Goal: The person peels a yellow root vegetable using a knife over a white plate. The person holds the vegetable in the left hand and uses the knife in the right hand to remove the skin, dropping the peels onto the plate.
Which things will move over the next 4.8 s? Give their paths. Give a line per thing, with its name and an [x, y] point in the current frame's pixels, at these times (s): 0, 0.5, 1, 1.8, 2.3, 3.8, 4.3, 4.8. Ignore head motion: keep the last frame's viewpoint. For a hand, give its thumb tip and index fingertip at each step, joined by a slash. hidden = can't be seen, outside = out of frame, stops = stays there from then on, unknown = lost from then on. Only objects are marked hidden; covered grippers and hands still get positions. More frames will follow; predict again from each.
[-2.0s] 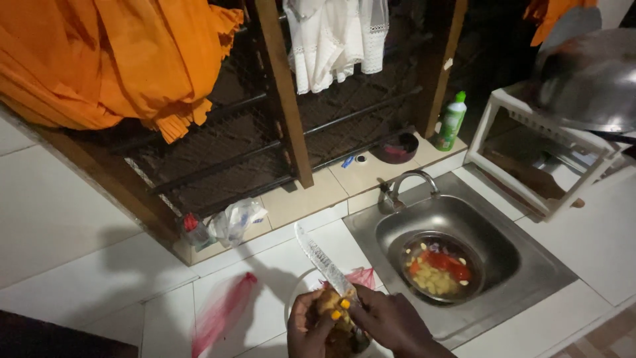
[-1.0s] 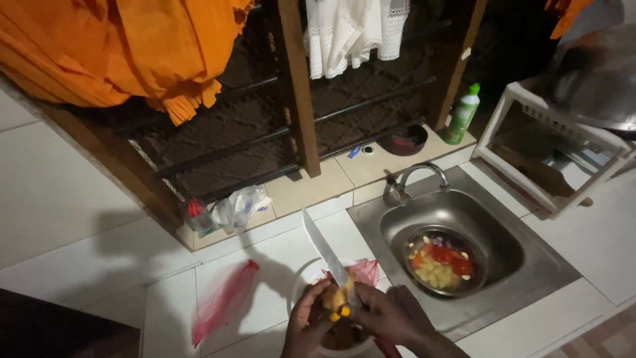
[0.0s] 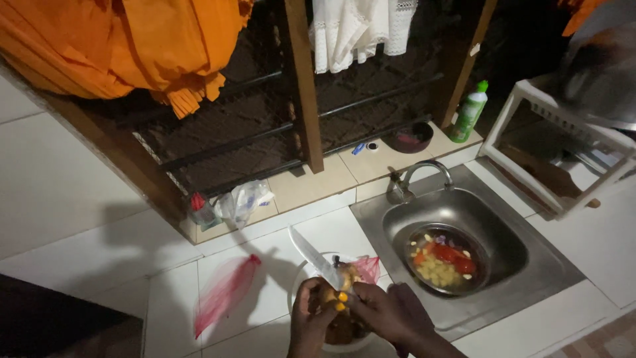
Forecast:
large kitchen knife: [331, 275] [341, 267] [336, 273] [339, 271] [323, 282] [330, 276] [319, 289] [334, 269]
left hand: [339, 305]/[325, 284] [337, 304]/[328, 282] [338, 298]/[322, 289] [338, 317]/[333, 287] [338, 302]/[324, 279] [336, 310]/[327, 280] [333, 297]/[324, 288] [316, 314]/[320, 280]
right hand: [345, 299]/[356, 304] [347, 297]/[338, 290] [344, 293]/[362, 301] [344, 310]/[350, 306] [339, 297]/[354, 312] [344, 301]/[362, 312] [336, 298]/[350, 316] [341, 287]/[342, 282]

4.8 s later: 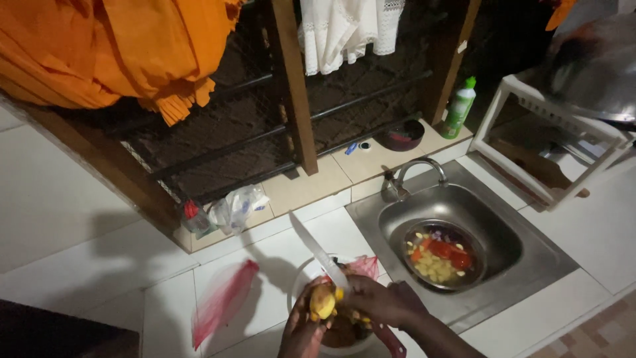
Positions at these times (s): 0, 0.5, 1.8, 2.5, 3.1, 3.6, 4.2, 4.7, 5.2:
large kitchen knife: [333, 271] [334, 279] [336, 272] [334, 280] [331, 279] [332, 281] [333, 275] [334, 283] [330, 285]
yellow potato: [322, 301] [333, 311] [327, 303] [333, 307] [332, 299] [335, 304] [326, 294] [334, 312] [330, 308]
left hand: [316, 316]/[318, 282] [332, 328]/[329, 292] [325, 318]/[322, 283] [335, 323]/[330, 291] [334, 311]/[324, 285] [332, 315]/[319, 286] [326, 306]/[316, 284] [335, 331]/[331, 296] [336, 317]/[327, 292]
right hand: [341, 288]/[341, 283] [339, 315]/[335, 307] [338, 292]/[336, 293] [343, 309]/[359, 315] [337, 305]/[354, 307] [347, 304]/[365, 315] [344, 276]/[337, 292] [337, 322]/[338, 313] [342, 306]/[356, 313]

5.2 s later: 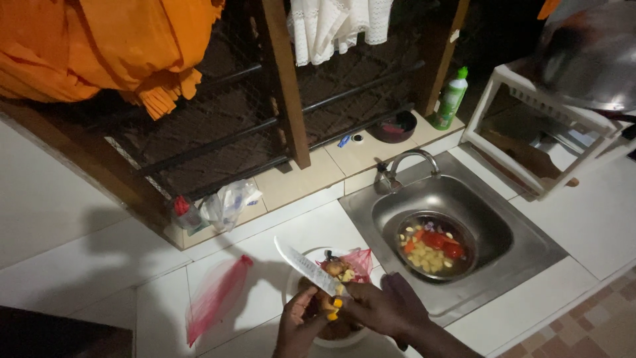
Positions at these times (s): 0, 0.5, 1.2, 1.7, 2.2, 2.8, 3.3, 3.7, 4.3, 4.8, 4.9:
large kitchen knife: [324, 280] [326, 278] [321, 274] [326, 268] [327, 269] [325, 273] [315, 277] [330, 267] [325, 271] [319, 280] [315, 282]
yellow potato: [324, 302] [326, 298] [316, 292] [321, 292] [328, 299] [327, 294] [317, 295] [321, 293] [327, 299] [318, 300] [317, 299]
left hand: [330, 312]/[321, 286] [323, 302]/[318, 279] [327, 297]/[311, 281] [328, 298]/[317, 280] [321, 310]/[324, 282] [328, 303]/[319, 277] [323, 292]/[312, 276] [316, 310]/[320, 274] [326, 315]/[325, 281] [330, 294]/[320, 273] [328, 292]/[319, 274]
right hand: [336, 301]/[350, 308] [339, 297]/[349, 308] [333, 291]/[351, 307] [334, 290]/[344, 304] [340, 291]/[344, 304] [334, 297]/[338, 308] [336, 290]/[344, 300] [332, 300]/[331, 290] [337, 304]/[347, 305] [332, 295]/[351, 306] [331, 290]/[339, 305]

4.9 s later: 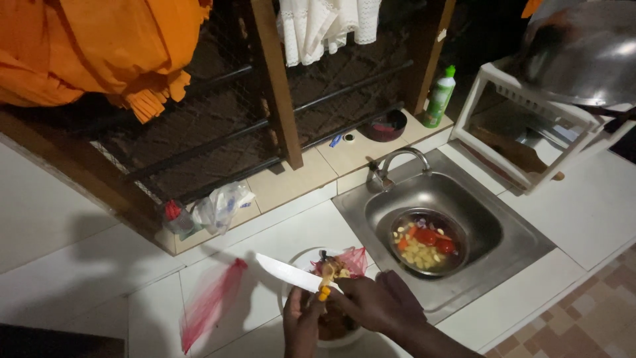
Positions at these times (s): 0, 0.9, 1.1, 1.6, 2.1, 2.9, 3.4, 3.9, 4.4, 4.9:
large kitchen knife: [310, 282] [323, 271] [318, 277] [312, 279] [323, 270] [322, 278] [305, 301] [317, 298] [350, 274] [349, 280]
yellow potato: [312, 299] [322, 301] [321, 299] [313, 295] [312, 294] [324, 294] [319, 309] [319, 304] [338, 302] [343, 302]
left hand: [323, 292]/[314, 274] [320, 321]/[320, 285] [325, 316]/[318, 281] [326, 299]/[311, 274] [309, 294]/[305, 274] [312, 290]/[313, 273] [285, 283]/[306, 293] [300, 281]/[307, 282] [332, 293]/[333, 278] [353, 303]/[342, 279]
right hand: [325, 290]/[335, 304] [331, 312]/[333, 300] [332, 304]/[351, 312] [326, 296]/[343, 305] [322, 294]/[337, 292] [329, 311]/[329, 305] [323, 318]/[342, 338] [328, 314]/[337, 329] [346, 306]/[364, 311] [345, 323]/[359, 321]

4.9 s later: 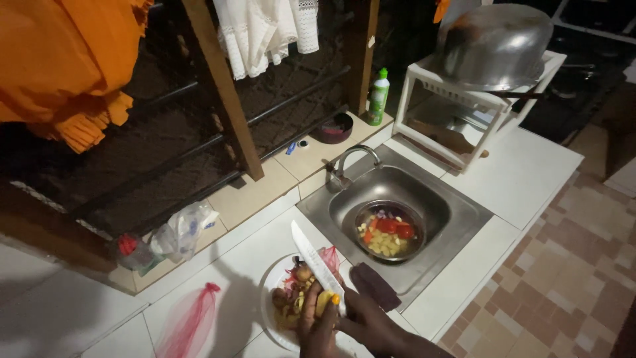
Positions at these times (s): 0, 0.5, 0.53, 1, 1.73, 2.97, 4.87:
large kitchen knife: [327, 278] [308, 306] [308, 306] [309, 331] [320, 306] [319, 308] hidden
yellow potato: [325, 302] [327, 302] [326, 302] [331, 315] [327, 312] [334, 314] hidden
left hand: [334, 301]/[320, 280] [334, 294]/[331, 281] [333, 293]/[332, 282] [296, 292]/[325, 284] [292, 297]/[301, 293] [315, 313]/[323, 308] [276, 323]/[277, 313]
right hand: [330, 321]/[343, 316] [334, 323]/[341, 339] [333, 321]/[343, 339] [323, 339]/outside [344, 341]/[351, 344] [337, 347]/[336, 318] unknown

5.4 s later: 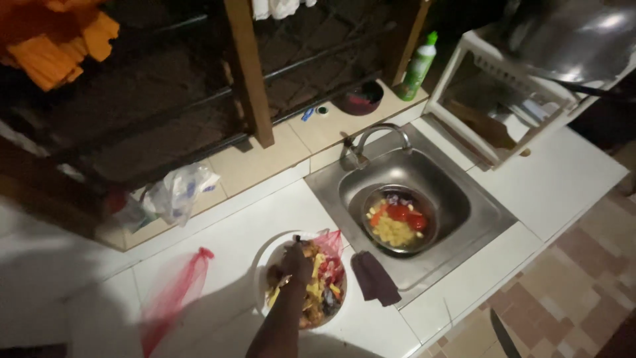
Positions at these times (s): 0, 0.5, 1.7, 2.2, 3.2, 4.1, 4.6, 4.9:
large kitchen knife: hidden [522, 345] [345, 269] [333, 263] [333, 263] [322, 269] [317, 256] [309, 259]
brown-skinned potato: hidden hidden [331, 300] [323, 291] [330, 297] [319, 295] [311, 289] [306, 283]
left hand: [305, 260]/[295, 239] [302, 256]/[313, 237] [330, 312]/[329, 280] [325, 299]/[316, 271] [335, 316]/[322, 278] [333, 307]/[311, 282] [317, 301]/[309, 273] [308, 292]/[297, 266]

